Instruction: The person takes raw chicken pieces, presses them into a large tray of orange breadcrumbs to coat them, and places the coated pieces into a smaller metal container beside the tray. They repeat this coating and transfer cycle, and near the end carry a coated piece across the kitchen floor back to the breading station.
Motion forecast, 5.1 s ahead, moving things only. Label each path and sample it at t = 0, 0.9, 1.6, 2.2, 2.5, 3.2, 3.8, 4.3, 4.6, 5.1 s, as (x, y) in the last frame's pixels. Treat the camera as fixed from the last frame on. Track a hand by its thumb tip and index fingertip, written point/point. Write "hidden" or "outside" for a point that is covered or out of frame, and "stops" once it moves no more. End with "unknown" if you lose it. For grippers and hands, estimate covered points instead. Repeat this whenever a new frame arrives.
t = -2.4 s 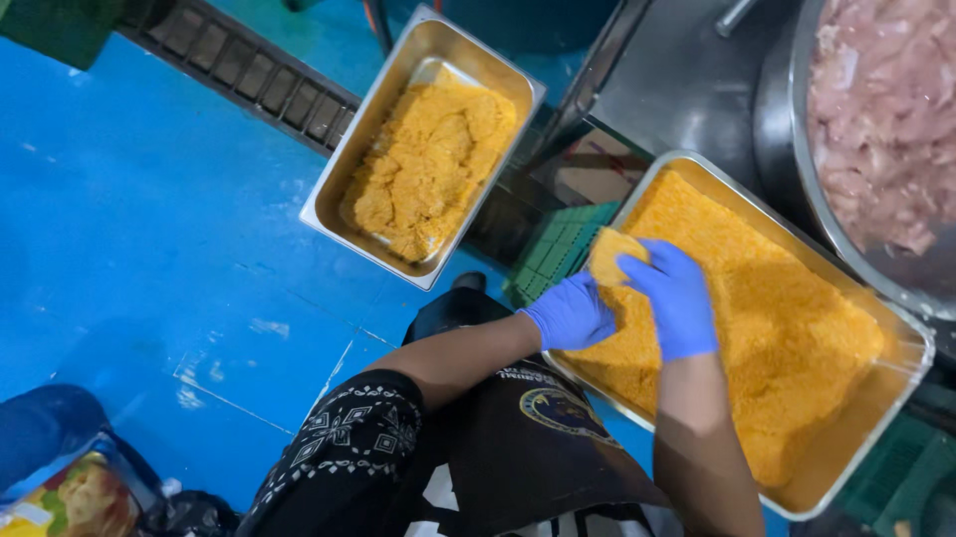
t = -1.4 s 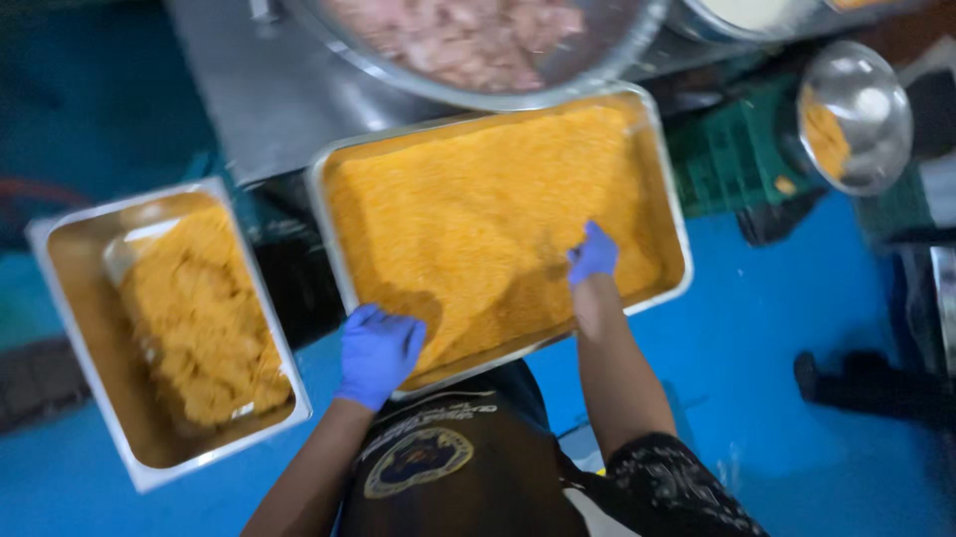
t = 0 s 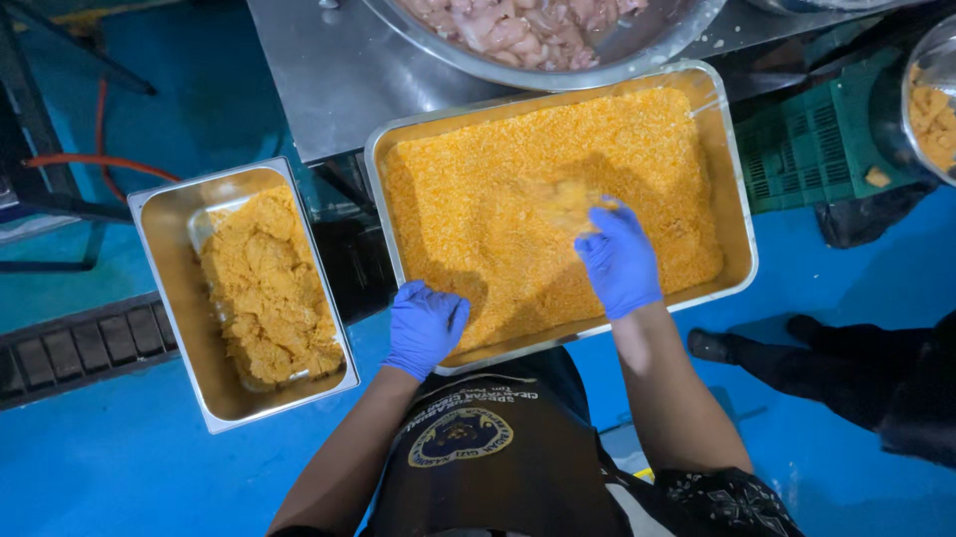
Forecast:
breaded chicken piece: (569, 206) hidden (518, 239) (513, 235) (507, 239) (500, 235) (513, 239) (513, 238) (506, 241) hidden
right hand: (602, 220)/(609, 209) (480, 246)/(512, 197) (507, 287)/(512, 217) (527, 225)/(535, 202) (541, 230)/(550, 202) (489, 236)/(507, 196) (512, 239)/(516, 220) (538, 252)/(548, 221) (521, 273)/(531, 251) (530, 239)/(522, 236)

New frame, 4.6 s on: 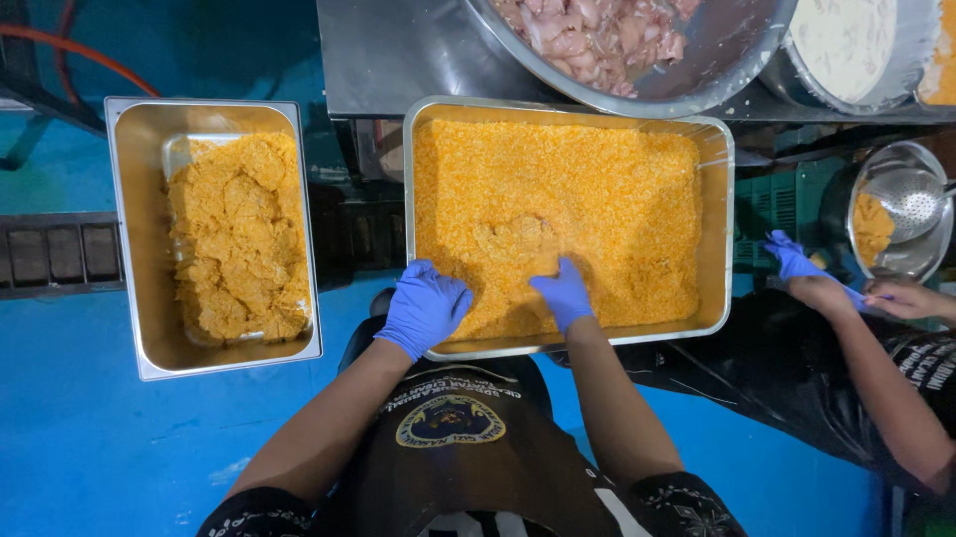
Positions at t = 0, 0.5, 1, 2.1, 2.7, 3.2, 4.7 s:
breaded chicken piece: (517, 240) hidden hidden (512, 224) (547, 226) (543, 206) (519, 224)
right hand: (526, 273)/(536, 255) (543, 243)/(532, 239) (502, 248)/(527, 200) (519, 254)/(526, 224) (562, 223)/(573, 211) (571, 179)/(575, 175) (516, 292)/(532, 283)

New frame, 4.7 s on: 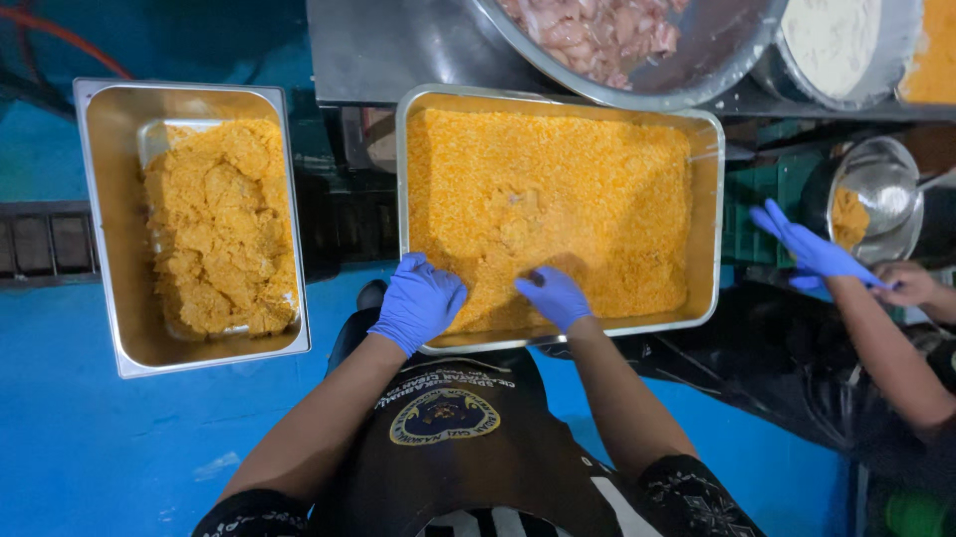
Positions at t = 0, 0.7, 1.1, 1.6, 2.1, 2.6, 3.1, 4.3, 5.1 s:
breaded chicken piece: (517, 218) (517, 218) (517, 218) (537, 209) (561, 198) (401, 185) (111, 120) hidden hidden
left hand: (462, 291)/(445, 294) (464, 290)/(451, 292) (465, 291)/(449, 294) (469, 289)/(450, 294) (468, 282)/(448, 291) (445, 271)/(434, 274) (412, 281)/(402, 275) (481, 294)/(476, 282) (492, 294)/(485, 295)
right hand: (514, 282)/(529, 273) (525, 255)/(517, 255) (536, 225)/(546, 218) (546, 195)/(536, 210) (566, 198)/(569, 183) (435, 190)/(415, 165) (93, 143)/(88, 108) (676, 270)/(664, 260) (611, 253)/(610, 224)

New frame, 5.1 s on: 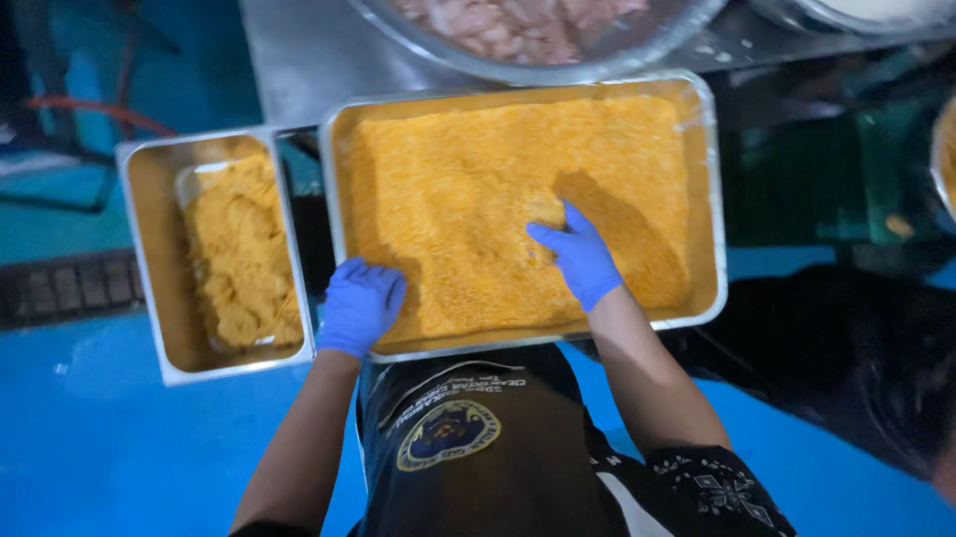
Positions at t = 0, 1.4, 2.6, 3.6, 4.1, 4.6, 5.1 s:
breaded chicken piece: (538, 221) hidden (458, 199) (452, 194) (451, 200) (458, 188) (474, 174)
left hand: (400, 283)/(394, 284) (409, 269)/(393, 273) (408, 269)/(395, 274) (407, 265)/(392, 269) stops
right hand: (532, 230)/(539, 200) (445, 235)/(451, 182) (466, 224)/(463, 170) (497, 202)/(495, 178) (461, 226)/(444, 186) (490, 161)/(502, 139) (491, 151)/(494, 141)

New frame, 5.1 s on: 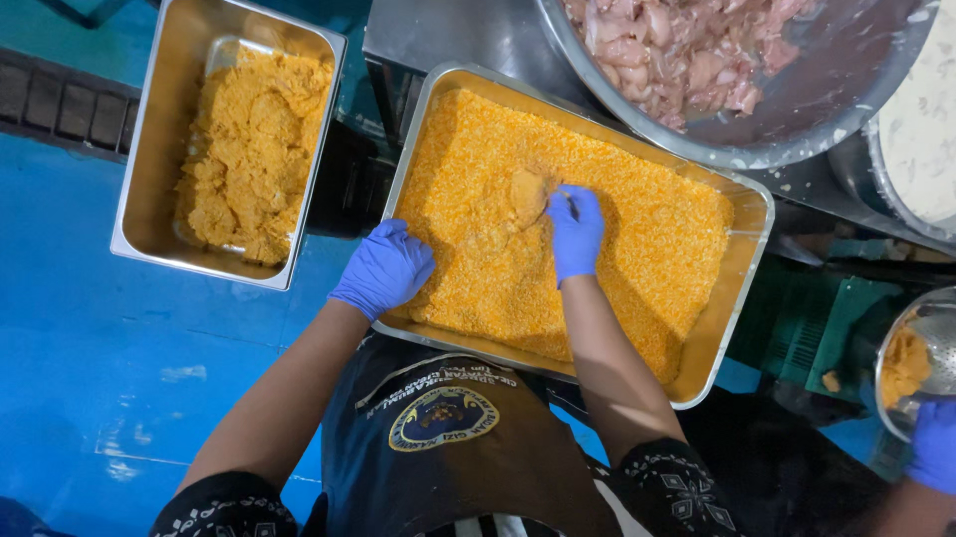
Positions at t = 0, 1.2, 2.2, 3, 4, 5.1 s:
breaded chicken piece: (523, 203) (520, 211) (512, 216) hidden (428, 206) (512, 224)
left hand: (431, 262)/(414, 261) (503, 244)/(505, 227) (479, 273)/(485, 248) (443, 273)/(440, 245) (406, 289)/(413, 272) (400, 292)/(400, 274)
right hand: (552, 193)/(558, 184) (534, 250)/(530, 242) (530, 263)/(526, 243) (474, 267)/(489, 210) (420, 204)/(433, 183) (516, 262)/(505, 253)

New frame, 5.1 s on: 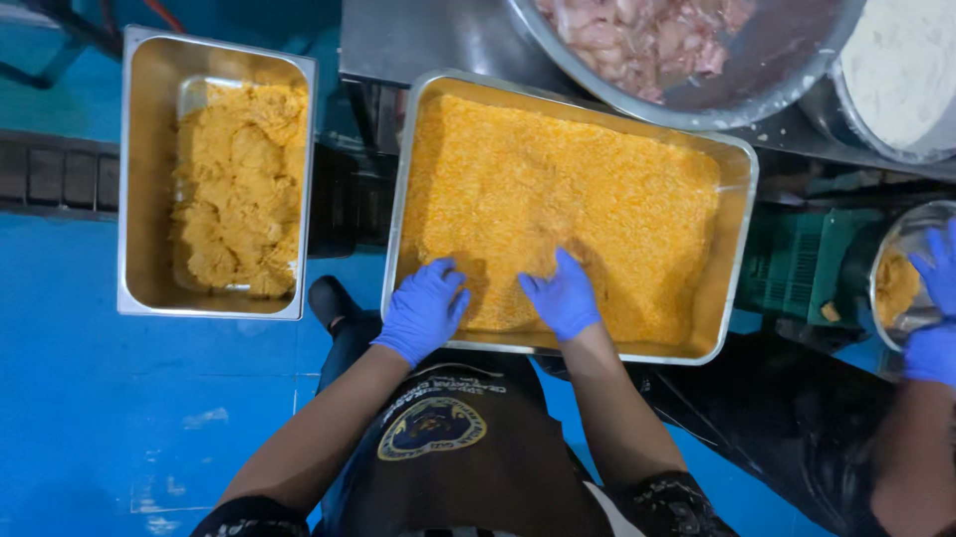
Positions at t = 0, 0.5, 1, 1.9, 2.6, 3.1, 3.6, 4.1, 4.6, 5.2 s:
breaded chicken piece: (550, 213) (527, 218) (506, 192) (463, 196) (307, 196) hidden hidden hidden hidden hidden
breaded chicken piece: hidden hidden hidden hidden hidden hidden hidden hidden (621, 220) (591, 218)
left hand: (466, 296)/(461, 279) (470, 295)/(467, 281) (473, 298)/(470, 285) (478, 290)/(469, 282) (453, 281)/(454, 275) (458, 283)/(453, 277) (470, 286)/(471, 263) (480, 281)/(482, 264) (483, 281)/(485, 264) (488, 283)/(487, 267)
right hand: (561, 249)/(545, 242) (516, 198)/(536, 191) (523, 213)/(529, 186) (460, 218)/(475, 193) (295, 197)/(297, 184) (401, 210)/(400, 188) (683, 255)/(682, 268) (708, 193)/(664, 178) (633, 237)/(648, 221) (606, 221)/(609, 212)

